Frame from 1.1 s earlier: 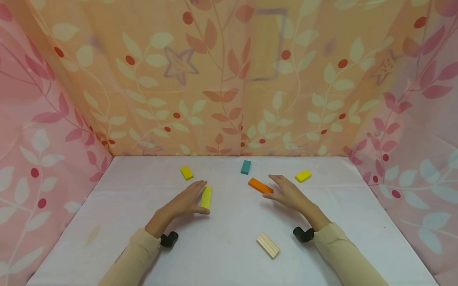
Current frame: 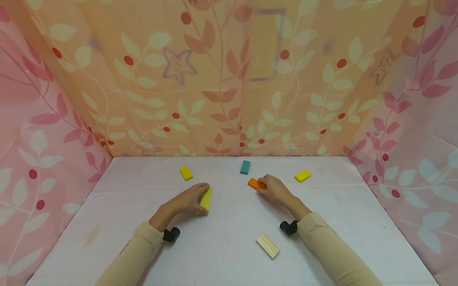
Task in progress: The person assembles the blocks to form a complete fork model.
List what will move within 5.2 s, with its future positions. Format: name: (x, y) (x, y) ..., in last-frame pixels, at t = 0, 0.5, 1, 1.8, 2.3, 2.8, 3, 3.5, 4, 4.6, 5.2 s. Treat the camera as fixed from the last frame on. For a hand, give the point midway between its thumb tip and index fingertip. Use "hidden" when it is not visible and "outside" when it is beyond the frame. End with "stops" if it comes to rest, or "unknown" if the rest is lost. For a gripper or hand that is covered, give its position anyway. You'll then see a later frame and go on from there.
long light-yellow block: (206, 199) (206, 199) (206, 199) (206, 199) (207, 199) (207, 197) (208, 197) (211, 197) (218, 196) (229, 197) (241, 200)

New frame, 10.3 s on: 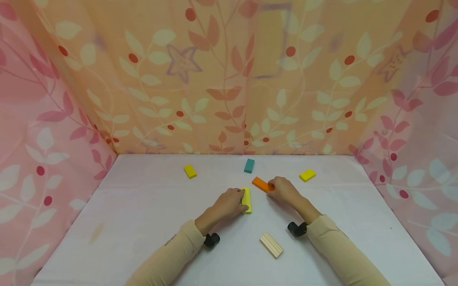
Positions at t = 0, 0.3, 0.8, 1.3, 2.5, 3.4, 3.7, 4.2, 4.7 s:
long orange block: (263, 186) (264, 186) (262, 184) (256, 181) (244, 183) stops
right hand: (266, 191) (268, 190) (265, 187) (259, 185) (247, 186) (247, 186) (248, 185) (254, 188) (258, 202)

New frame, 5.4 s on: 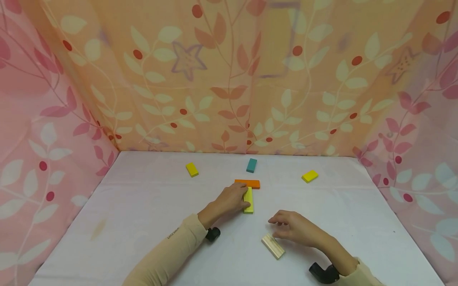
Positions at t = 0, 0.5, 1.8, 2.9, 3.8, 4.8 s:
striped natural wood block: (273, 245) (273, 245) (273, 246) (269, 243) (265, 222) (251, 220)
right hand: (270, 231) (269, 244) (269, 251) (266, 247) (262, 227) (249, 226)

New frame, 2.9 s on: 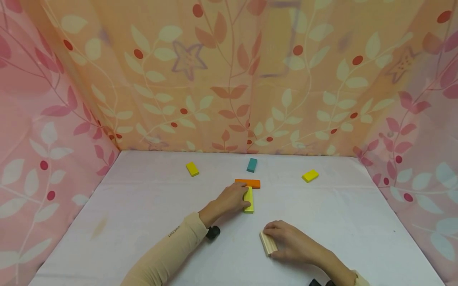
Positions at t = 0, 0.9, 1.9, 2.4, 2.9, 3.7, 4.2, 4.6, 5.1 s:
striped natural wood block: (269, 242) (266, 221) (251, 220) stops
right hand: (266, 247) (263, 226) (249, 225) (248, 226) (247, 228) (247, 228) (247, 228) (247, 226) (256, 216)

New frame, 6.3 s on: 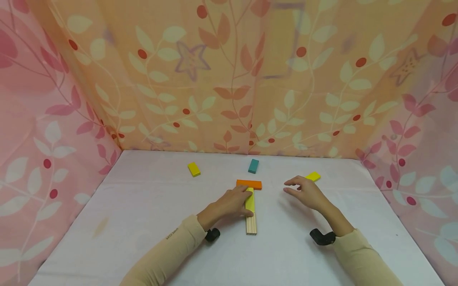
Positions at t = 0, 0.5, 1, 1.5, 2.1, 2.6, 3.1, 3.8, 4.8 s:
short yellow block: (313, 176) (313, 176) (313, 176) (312, 177) (312, 177) (312, 177) (312, 177) (306, 178) (267, 171)
right hand: (284, 188) (296, 177) (305, 173) (310, 177) (309, 178) (309, 178) (309, 178) (303, 178) (263, 172)

